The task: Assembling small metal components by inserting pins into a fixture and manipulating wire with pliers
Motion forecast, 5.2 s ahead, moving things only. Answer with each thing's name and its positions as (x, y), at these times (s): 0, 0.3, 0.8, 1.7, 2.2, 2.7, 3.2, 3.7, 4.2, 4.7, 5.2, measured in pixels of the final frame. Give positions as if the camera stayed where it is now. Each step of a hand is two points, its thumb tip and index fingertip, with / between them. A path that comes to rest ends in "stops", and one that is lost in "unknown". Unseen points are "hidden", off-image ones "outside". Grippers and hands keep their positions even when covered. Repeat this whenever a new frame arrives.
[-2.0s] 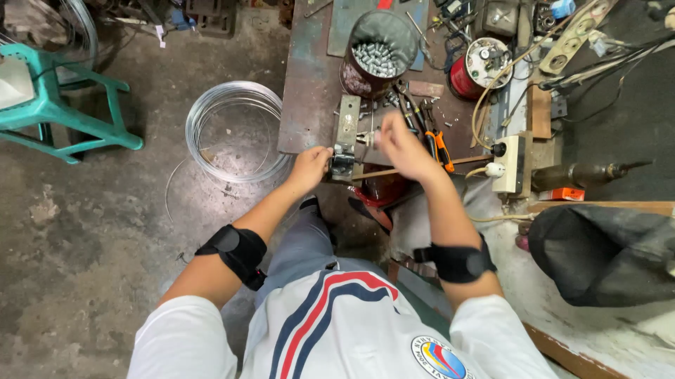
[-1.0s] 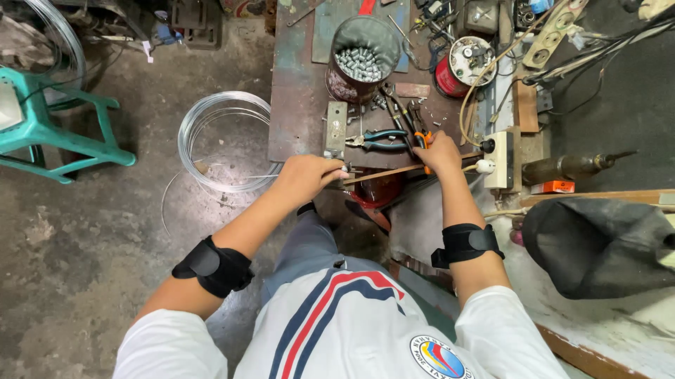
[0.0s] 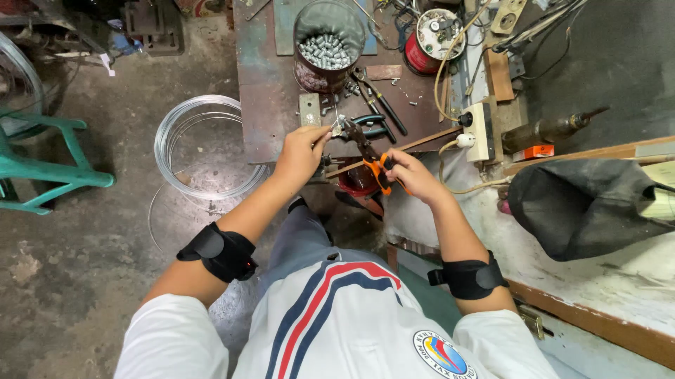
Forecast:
orange-handled cutting pliers: (370, 160) (371, 157) (368, 151) (359, 164) (360, 162) (368, 158) (360, 87) (388, 96) (381, 104) (372, 92) (372, 92)
length of thin silver wire: (331, 128) (337, 131) (339, 130) (325, 190) (319, 197) (332, 144) (300, 132) (295, 142) (296, 158) (209, 134) (199, 101)
left hand: (328, 135)/(330, 128) (334, 135)/(335, 126) (340, 132)/(340, 124) (342, 145)/(343, 150) (343, 151)/(342, 157) (331, 152)/(328, 160) (296, 138)/(292, 139) (294, 148)/(291, 152) (296, 163)/(285, 168) (305, 111)/(300, 111) (304, 117)/(292, 113)
right hand: (390, 172)/(380, 165) (389, 172)/(384, 166) (383, 164)/(375, 159) (369, 171)/(355, 164) (354, 177)/(344, 171) (368, 170)/(374, 161) (360, 106)/(367, 104) (383, 109)/(396, 116) (377, 127)/(392, 114) (366, 127)/(376, 111) (365, 90)/(372, 78)

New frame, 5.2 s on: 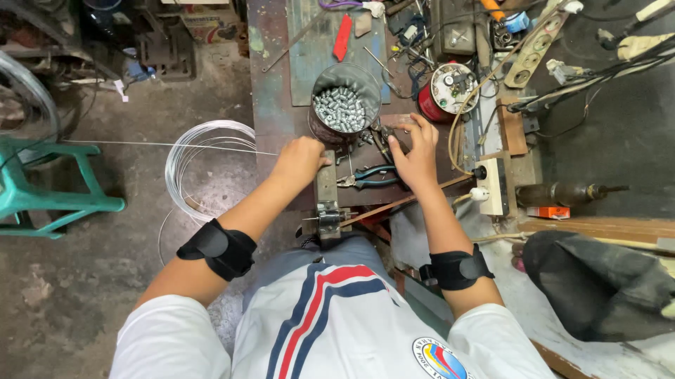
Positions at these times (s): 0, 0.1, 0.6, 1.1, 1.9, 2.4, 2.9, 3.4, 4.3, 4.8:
tin can of small metal springs: (344, 104) (344, 104) (345, 105) (345, 115) (347, 121) (344, 113) (344, 114) (347, 118) (352, 104) (352, 104)
length of thin silver wire: (221, 148) (227, 151) (264, 162) (299, 172) (308, 170) (175, 202) (233, 188) (239, 189) (257, 202) (317, 175)
left hand: (327, 163)/(315, 159) (331, 160)/(316, 154) (323, 142)/(313, 130) (323, 124)/(317, 117) (324, 136)/(311, 112) (326, 136)/(311, 110) (328, 138)/(311, 113) (330, 135)/(314, 110) (321, 178)/(308, 169) (315, 184)/(306, 198)
right hand: (392, 140)/(400, 128) (392, 133)/(399, 123) (375, 99)/(385, 92) (377, 106)/(374, 96) (379, 121)/(380, 104) (349, 144)/(352, 141) (350, 131)/(351, 129) (349, 128)/(359, 119) (371, 172)/(374, 165) (354, 217)/(356, 213)

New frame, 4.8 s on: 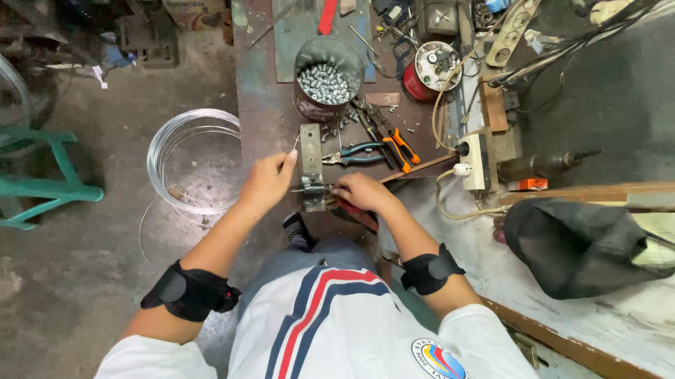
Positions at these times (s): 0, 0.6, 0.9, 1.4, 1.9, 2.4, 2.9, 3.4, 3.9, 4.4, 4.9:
length of thin silver wire: (295, 145) (278, 193) (281, 198) (280, 204) (281, 205) (283, 202) (283, 202) (287, 202) (289, 201) stops
metal winding crank rod: (331, 191) (334, 176) (335, 183) (337, 184) (336, 186) (337, 202) (340, 227) (337, 207) (337, 196) (337, 224) (335, 223)
left hand: (293, 153)/(285, 170) (299, 199)/(300, 218) (304, 203)/(306, 208) (305, 208)/(311, 208) (304, 206)/(310, 210) (305, 204)/(308, 217) (304, 202)/(305, 209) stops
right hand: (334, 193)/(337, 189) (339, 167)/(340, 163) (342, 166)/(343, 161) (343, 170)/(343, 165) (342, 172)/(342, 167) (341, 199)/(341, 195) (354, 242)/(351, 235) (343, 213)/(340, 204) (351, 186)/(347, 178) (352, 238)/(346, 231) (344, 242)/(340, 232)

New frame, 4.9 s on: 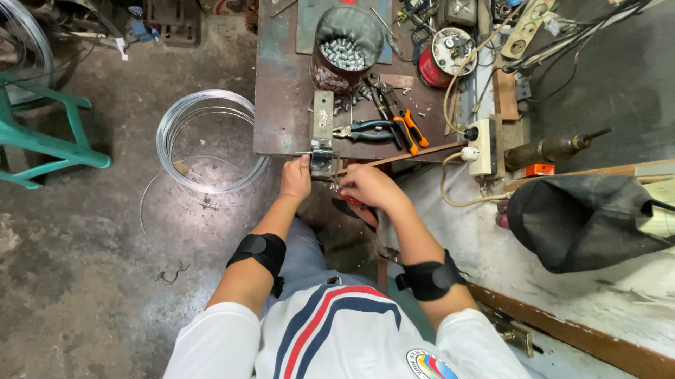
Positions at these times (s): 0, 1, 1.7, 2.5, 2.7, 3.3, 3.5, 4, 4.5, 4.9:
metal winding crank rod: (337, 173) (339, 134) (339, 135) (339, 144) (338, 171) (335, 171) (340, 161) (338, 171) (340, 162) (345, 160)
right hand: (345, 192)/(342, 183) (347, 132)/(343, 124) (352, 126)/(347, 118) (348, 145)/(346, 137) (346, 200)/(344, 195) (345, 204)/(344, 191) (356, 168)/(351, 161) (344, 191)/(345, 184) (345, 166)/(348, 158) (348, 176)/(347, 167)

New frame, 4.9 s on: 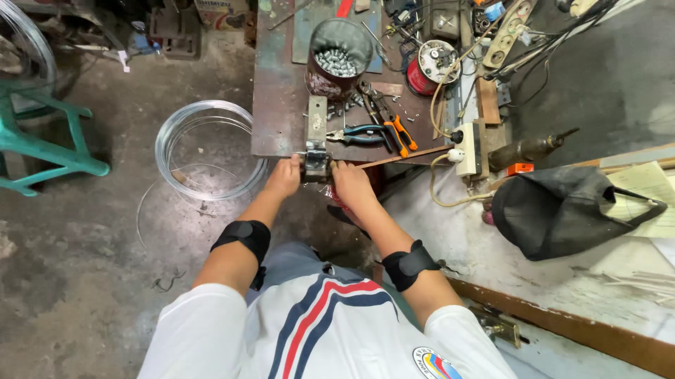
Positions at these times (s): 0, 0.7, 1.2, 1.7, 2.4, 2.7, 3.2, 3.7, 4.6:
metal winding crank rod: (332, 163) (333, 175) (330, 148) (331, 164) (330, 153) (327, 157) (329, 143) (329, 161) (325, 148)
left hand: (294, 154)/(298, 163) (299, 169)/(302, 171) (295, 164)/(302, 167) stops
right hand: (336, 179)/(335, 170) (344, 193)/(343, 186) (337, 137)/(338, 134) (346, 178)/(342, 170) (340, 155)/(340, 148) (335, 168)/(332, 156) (342, 133)/(340, 127) (342, 173)/(339, 166) (331, 137)/(327, 131)

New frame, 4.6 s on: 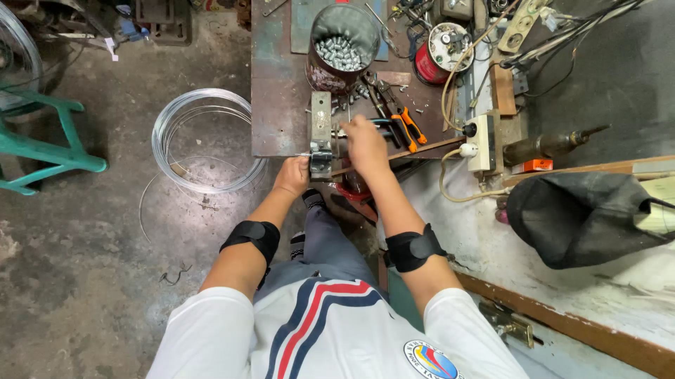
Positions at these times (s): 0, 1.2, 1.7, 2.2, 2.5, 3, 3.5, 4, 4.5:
metal winding crank rod: (339, 143) (344, 145) (337, 173) (337, 138) (333, 172) (334, 143) (336, 164) (339, 169) (342, 171)
left hand: (308, 155)/(313, 161) (312, 158)/(308, 168) (309, 157)/(312, 160) (307, 160)/(308, 166) (307, 158)/(312, 157) (307, 157)/(314, 155) (306, 161)/(306, 169) (309, 160)/(308, 174) (311, 168)/(310, 166)
right hand: (345, 132)/(340, 125) (355, 141)/(353, 136) (350, 196)/(346, 187) (346, 128)/(342, 120) (345, 191)/(344, 181) (340, 136)/(340, 130) (338, 167)/(340, 163) (345, 180)/(347, 181) (354, 189)/(349, 183)

